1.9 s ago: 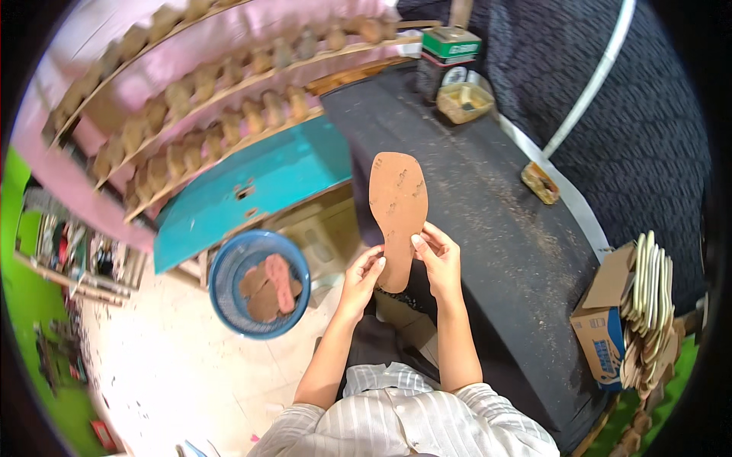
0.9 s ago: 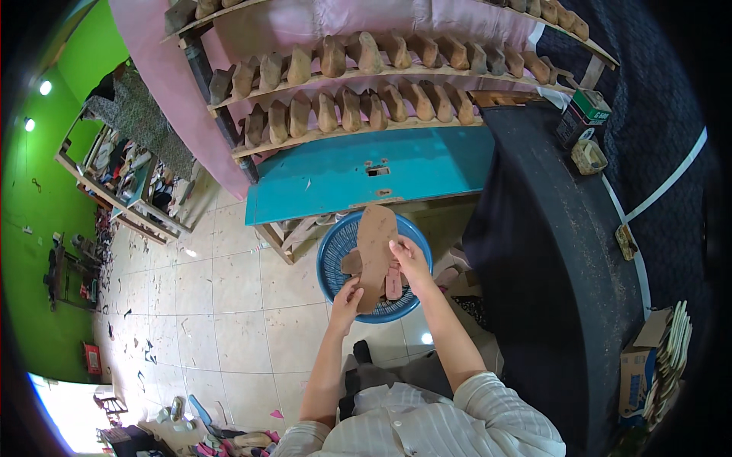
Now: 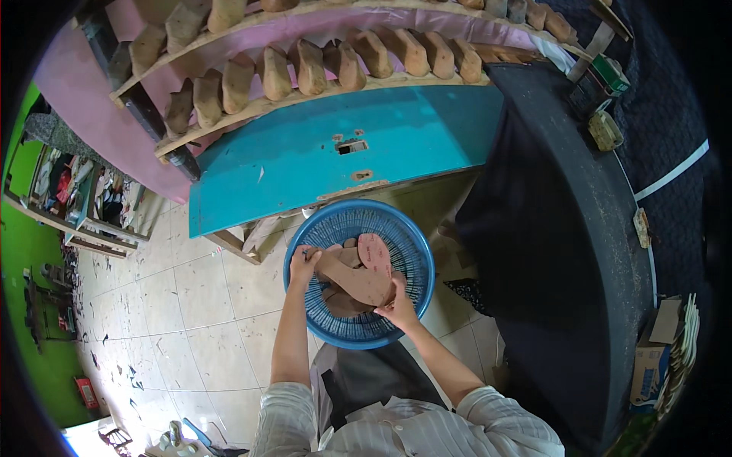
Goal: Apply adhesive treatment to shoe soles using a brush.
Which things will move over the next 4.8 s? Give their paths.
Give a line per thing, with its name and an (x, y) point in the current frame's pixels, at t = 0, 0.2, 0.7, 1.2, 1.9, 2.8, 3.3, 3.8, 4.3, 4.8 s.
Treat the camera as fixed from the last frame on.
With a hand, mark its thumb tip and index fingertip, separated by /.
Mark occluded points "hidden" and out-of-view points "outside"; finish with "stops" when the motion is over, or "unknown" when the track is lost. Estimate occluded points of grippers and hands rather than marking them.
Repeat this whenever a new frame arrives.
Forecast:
pink shoe sole with red print: hidden hidden hidden hidden hidden hidden hidden hidden (661, 290) (631, 201)
left hand: (320, 252)/(312, 247) (330, 248)/(323, 242) (352, 249)/(343, 240) (345, 243)/(340, 242) (417, 284)/(406, 291) (640, 330)/(644, 328) (664, 334)/(667, 332) (661, 331)/(663, 330) (658, 287)/(654, 268) (633, 198)/(628, 185)
right hand: (374, 308)/(393, 276) (372, 315)/(388, 288) (364, 315)/(375, 303) (375, 304)/(378, 302) (481, 306)/(487, 303) (659, 360)/(661, 364) unknown

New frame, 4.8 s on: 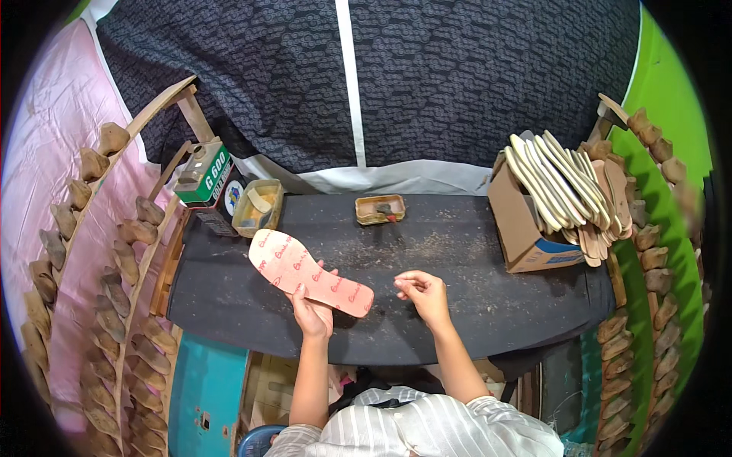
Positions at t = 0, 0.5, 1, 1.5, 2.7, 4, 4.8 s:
pink shoe sole with red print: (309, 275) (342, 262) (347, 256) (348, 256) (346, 258) stops
red-handled glue brush: (389, 213) (389, 213) (389, 212) (361, 232) (357, 243) (368, 228) (390, 211)
left hand: (299, 285)/(294, 262) (314, 256)/(348, 249) (320, 251)/(355, 248) (321, 255)/(353, 247) (320, 258)/(350, 247) stops
right hand: (400, 279)/(396, 279) (395, 247)/(406, 224) (395, 218)/(389, 205) (365, 248)/(363, 227) (363, 262)/(356, 241) (376, 245)/(370, 225) (393, 215)/(390, 206)

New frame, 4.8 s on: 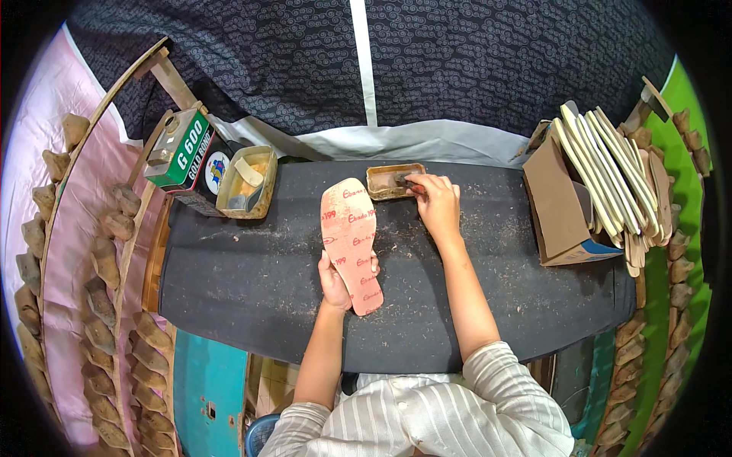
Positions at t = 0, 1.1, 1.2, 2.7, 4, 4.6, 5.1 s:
red-handled glue brush: (411, 185) (378, 232) (374, 237) (390, 221) (388, 242) (392, 211) (366, 240)
left hand: (318, 249)/(361, 237) (313, 253)/(355, 234) (312, 252)/(352, 232) (312, 252)/(357, 237) (304, 253)/(349, 234) (308, 254)/(351, 238) (307, 255)/(343, 233)
right hand: (414, 190)/(411, 179) (389, 250)/(382, 228) (389, 255)/(380, 235) (401, 240)/(392, 223) (404, 254)/(389, 238) (403, 231)/(393, 213) (382, 261)/(371, 243)

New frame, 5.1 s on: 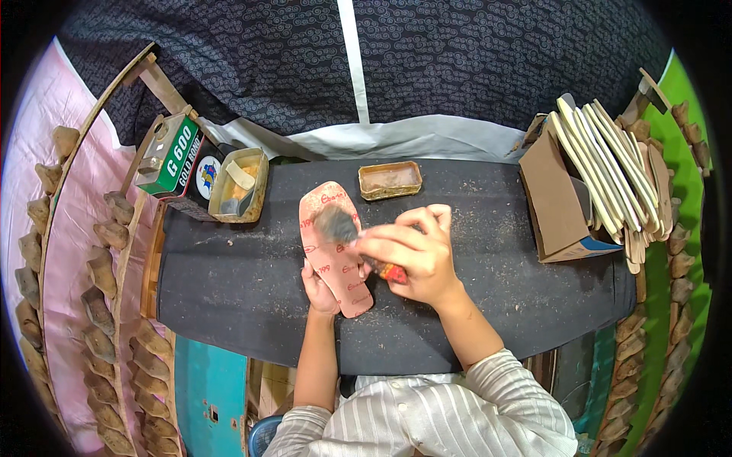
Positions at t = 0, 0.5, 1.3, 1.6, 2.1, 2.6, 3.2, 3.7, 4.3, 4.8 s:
red-handled glue brush: (358, 244) (359, 231) (374, 225) (381, 211) (381, 209) (385, 206) (356, 235) (346, 239) (372, 214) (363, 226)
right hand: (375, 265)/(362, 248) (374, 255)/(366, 235) (383, 248)/(377, 226) (386, 237)/(381, 215) (388, 235)/(382, 213) (390, 231)/(384, 211) (368, 261)/(360, 241) (369, 260)/(358, 238) (381, 238)/(373, 218) (375, 249)/(368, 233)

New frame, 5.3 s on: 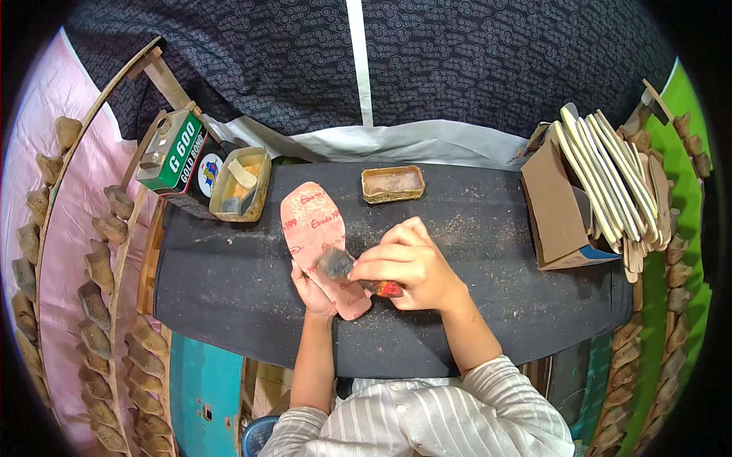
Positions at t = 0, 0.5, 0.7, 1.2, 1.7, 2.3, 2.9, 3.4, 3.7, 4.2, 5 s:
pink shoe sole with red print: (321, 248) (318, 249) (319, 248) (301, 248) (296, 247) (300, 249) (299, 248) (296, 219) (293, 206) (286, 217) (284, 223)
red-handled glue brush: (355, 274) (344, 284) (338, 267) (336, 292) (331, 287) (329, 282) (335, 282) (349, 273) (360, 294) (349, 289) (342, 287)
left hand: (288, 266)/(316, 234) (287, 259)/(322, 236) (285, 260)/(316, 235) (274, 259)/(312, 235) (270, 260)/(306, 234) (270, 260)/(307, 236) (267, 256)/(309, 236) (260, 224)/(306, 201) (255, 210)/(301, 183) (246, 221)/(291, 198) (244, 231)/(285, 204)
right hand: (374, 285)/(356, 272) (371, 289)/(346, 285) (363, 283)/(341, 276) (361, 297)/(339, 297) (351, 295)/(336, 292) (353, 297)/(330, 285) (358, 290)/(336, 282) (363, 290)/(349, 275) (371, 304)/(357, 291) (374, 296)/(348, 287) (364, 299)/(345, 290)

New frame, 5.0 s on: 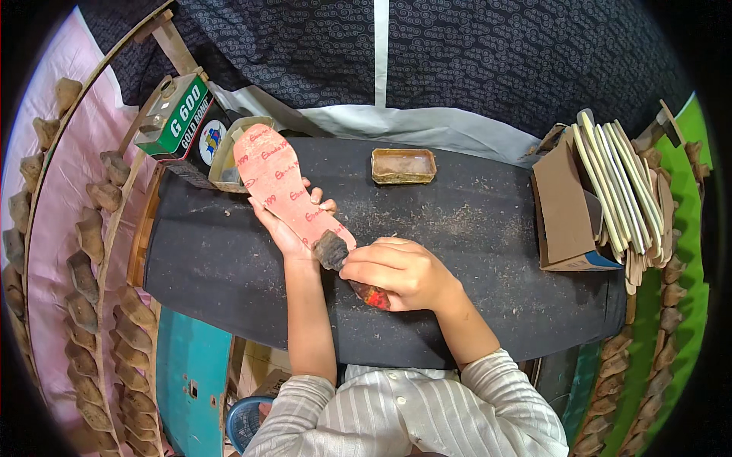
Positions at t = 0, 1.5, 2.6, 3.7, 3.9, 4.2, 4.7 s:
pink shoe sole with red print: (288, 195) (281, 202) (325, 192) (364, 200) stops
red-handled glue brush: (349, 267) (378, 247) (394, 246) (403, 229) (418, 212) (430, 195) (421, 204)
left hand: (246, 201)/(291, 176) (242, 211)/(283, 180) (284, 194)/(336, 177) (327, 191)/(373, 183) (327, 191)/(377, 184) (326, 192)/(380, 192) (324, 189)/(377, 186)
right hand: (371, 283)/(352, 271) (401, 257)/(376, 246) (418, 253)/(394, 239) (422, 237)/(407, 220) (436, 225)/(422, 207) (441, 207)/(435, 188) (436, 214)/(426, 197)

